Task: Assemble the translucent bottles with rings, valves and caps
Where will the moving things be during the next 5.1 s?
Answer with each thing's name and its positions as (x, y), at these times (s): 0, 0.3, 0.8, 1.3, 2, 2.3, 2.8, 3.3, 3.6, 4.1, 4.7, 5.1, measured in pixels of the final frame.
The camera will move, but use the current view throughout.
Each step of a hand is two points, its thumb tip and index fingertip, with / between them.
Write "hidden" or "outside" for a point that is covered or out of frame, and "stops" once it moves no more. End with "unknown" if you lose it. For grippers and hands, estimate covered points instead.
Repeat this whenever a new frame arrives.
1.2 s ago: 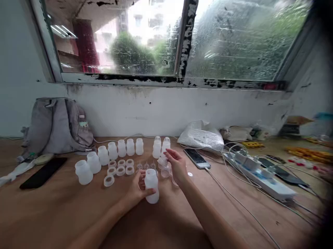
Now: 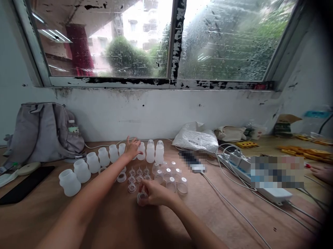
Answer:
translucent bottle body: (150, 154) (150, 154) (150, 154) (150, 154) (150, 154) (150, 154) (149, 155) (134, 184) (133, 205) (117, 237) (120, 235) (111, 244)
white screw ring: (142, 200) (142, 200) (132, 196) (121, 204) (110, 189) stops
clear nipple valve: (142, 194) (142, 193) (132, 191) (135, 185) (138, 187) stops
clear dome cap: (151, 142) (151, 142) (151, 142) (151, 142) (151, 142) (151, 142) (150, 143) (146, 177) (148, 198) (146, 223) (148, 221) (145, 231)
white screw ring: (150, 146) (150, 146) (150, 146) (150, 146) (150, 146) (150, 146) (148, 159) (143, 178) (144, 198) (139, 221) (141, 220) (135, 231)
clear nipple valve: hidden hidden hidden hidden hidden hidden hidden hidden hidden (144, 223) (146, 222) (142, 232)
left hand: (143, 150)/(141, 145) (143, 149)/(142, 142) (130, 209)/(129, 190) (122, 209)/(123, 200) (113, 192)/(108, 189) (111, 190)/(107, 187) (111, 187)/(108, 190) (136, 191)/(132, 177) (132, 215)/(130, 206) outside/(126, 247) outside/(134, 244) outside
right hand: (141, 206)/(140, 192) (140, 204)/(141, 193) (129, 200)/(137, 193) (133, 182)/(139, 193) (142, 188)/(140, 182) (141, 177)/(142, 175) (148, 144)/(150, 141) (142, 179)/(146, 173) (147, 199)/(150, 192) (147, 231)/(146, 219) (141, 225)/(141, 217) (141, 248)/(137, 223)

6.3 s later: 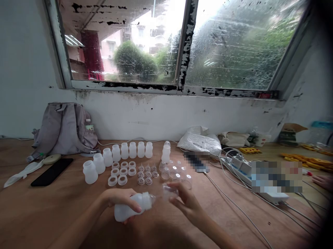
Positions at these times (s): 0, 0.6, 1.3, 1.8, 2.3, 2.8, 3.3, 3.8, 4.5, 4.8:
translucent bottle body: (128, 208) (138, 169) (145, 156) (142, 168) (142, 165) (139, 162) (133, 144) (144, 150) (158, 151) (158, 150)
clear dome cap: (169, 192) (168, 183) stops
white screw ring: (146, 201) (144, 164) (152, 149) (152, 154) (150, 151) (151, 149) (153, 190) stops
clear nipple valve: (152, 199) (146, 160) (154, 147) (155, 151) (154, 147) (156, 146) (153, 185) stops
left hand: (141, 212)/(141, 211) (146, 173)/(142, 168) (152, 159)/(148, 155) (151, 162)/(153, 166) (150, 159)/(150, 163) (148, 160)/(149, 157) (138, 146)/(132, 139) (148, 159)/(143, 146) (152, 181)/(151, 178) (152, 193)/(155, 186)
right hand: (170, 199)/(168, 188) (170, 185)/(166, 176) (147, 145)/(152, 152) (147, 149)/(150, 155) (156, 142)/(156, 146) (158, 143)/(158, 145) (155, 183)/(154, 184) (152, 151)/(151, 147) (162, 149)/(161, 149) (161, 148)/(159, 148)

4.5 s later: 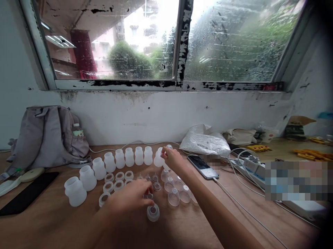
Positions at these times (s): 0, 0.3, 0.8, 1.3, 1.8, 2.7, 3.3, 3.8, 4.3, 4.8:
white screw ring: (153, 214) (154, 213) (152, 214) (154, 181) (163, 187) (171, 178) (171, 178) (162, 187) (129, 199) (129, 197)
clear nipple valve: (153, 209) (154, 208) (152, 209) (151, 180) (158, 186) (158, 185) (161, 193) (161, 197) stops
left hand: (153, 203)/(152, 196) (154, 218)/(157, 206) (150, 211)/(154, 207) (150, 178)/(153, 178) (157, 185)/(161, 186) (159, 188)/(160, 184) (162, 198)/(165, 187) (157, 192)/(159, 191) (130, 201)/(129, 195) (148, 166)/(147, 160)
right hand: (163, 155)/(162, 155) (162, 153)/(159, 153) (160, 153)/(157, 150) (157, 189)/(155, 174) (163, 194)/(160, 182) (170, 183)/(168, 172) (170, 182)/(168, 170) (166, 194)/(163, 180) (169, 185)/(166, 177) (168, 152)/(169, 143)

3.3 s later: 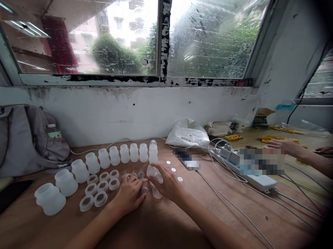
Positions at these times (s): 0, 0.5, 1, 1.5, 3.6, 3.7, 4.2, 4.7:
translucent bottle body: (153, 155) (153, 155) (153, 155) (152, 155) (141, 194) (141, 194) (141, 184) (134, 181)
white screw ring: (152, 172) (142, 183) (111, 199) (110, 196) stops
clear dome cap: (153, 143) (153, 143) (153, 143) (153, 143) (144, 157) (146, 157) (161, 153) hidden
white screw ring: (153, 147) (153, 147) (153, 147) (153, 147) (143, 166) (145, 167) (145, 180) (139, 176)
clear nipple valve: hidden hidden hidden hidden hidden hidden (149, 176) (144, 172)
left hand: (146, 193)/(149, 182) (139, 188)/(141, 187) (113, 200)/(113, 194) (129, 163)/(128, 157) (149, 169)/(152, 177) (152, 174)/(150, 178) (148, 188)/(140, 182) (141, 184)/(134, 178)
right hand: (152, 177)/(150, 166) (147, 188)/(145, 175) (151, 180)/(148, 172) (152, 148)/(153, 139) (143, 150)/(146, 158) (144, 152)/(147, 160) (161, 146)/(162, 149) (178, 168)/(174, 164)

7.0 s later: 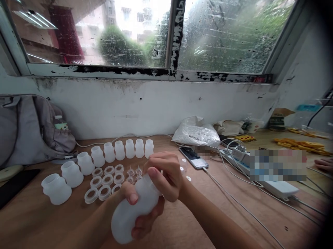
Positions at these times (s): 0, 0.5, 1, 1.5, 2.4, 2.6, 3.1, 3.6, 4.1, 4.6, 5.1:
translucent bottle body: (135, 211) (132, 194) (130, 175) (130, 175) (130, 172) (129, 176) (128, 171) (128, 172) (117, 149) (128, 152) (151, 146)
white screw ring: (152, 178) (147, 162) (141, 160) (142, 162) (143, 158) (143, 159) (143, 154) (144, 153) (142, 195) (140, 210) (140, 210)
clear nipple valve: hidden (150, 155) (145, 154) (147, 156) (149, 153) (149, 153) (149, 149) (150, 147) (143, 188) (140, 205) (140, 205)
left hand: (144, 199)/(153, 214) (139, 185)/(152, 191) (147, 179)/(141, 175) (147, 181)/(138, 175) (141, 172)/(141, 159) (141, 169)/(145, 164) (134, 153)/(139, 164) (135, 154)/(141, 165) (118, 137)/(123, 140) (135, 151)/(131, 142) (143, 164)/(137, 147)
right hand: (149, 169)/(159, 182) (147, 153)/(148, 152) (144, 148)/(156, 158) (149, 146)/(158, 155) (152, 147)/(152, 146) (153, 147)/(153, 146) (155, 143)/(156, 142) (155, 143)/(157, 141) (147, 182)/(145, 188) (141, 166)/(144, 169) (156, 141)/(158, 143)

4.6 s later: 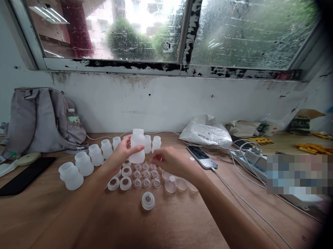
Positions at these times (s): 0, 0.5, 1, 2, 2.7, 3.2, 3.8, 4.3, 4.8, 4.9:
translucent bottle body: (137, 146) (160, 142) (167, 148) stops
white screw ring: (148, 202) (148, 202) (150, 202) (146, 153) (158, 144) (160, 143) (144, 157) hidden hidden hidden
clear nipple valve: (148, 198) (148, 198) (149, 198) (142, 151) (137, 156) (137, 160) hidden hidden hidden hidden
left hand: (145, 145)/(140, 137) (153, 159)/(146, 142) (151, 207)/(152, 198) (140, 153)/(141, 153) (138, 156)/(139, 153) (137, 161)/(139, 157) (142, 161)/(145, 161) (92, 177)/(95, 180) (105, 178)/(112, 171) (117, 181)/(122, 175)
right hand: (150, 161)/(153, 164) (166, 138)/(167, 139) (172, 146)/(170, 144) (146, 154)/(141, 148) (154, 142)/(153, 140) (156, 141)/(155, 139) (145, 158)/(146, 151) (152, 194)/(145, 196) (153, 193)/(146, 193) (153, 192)/(147, 193)

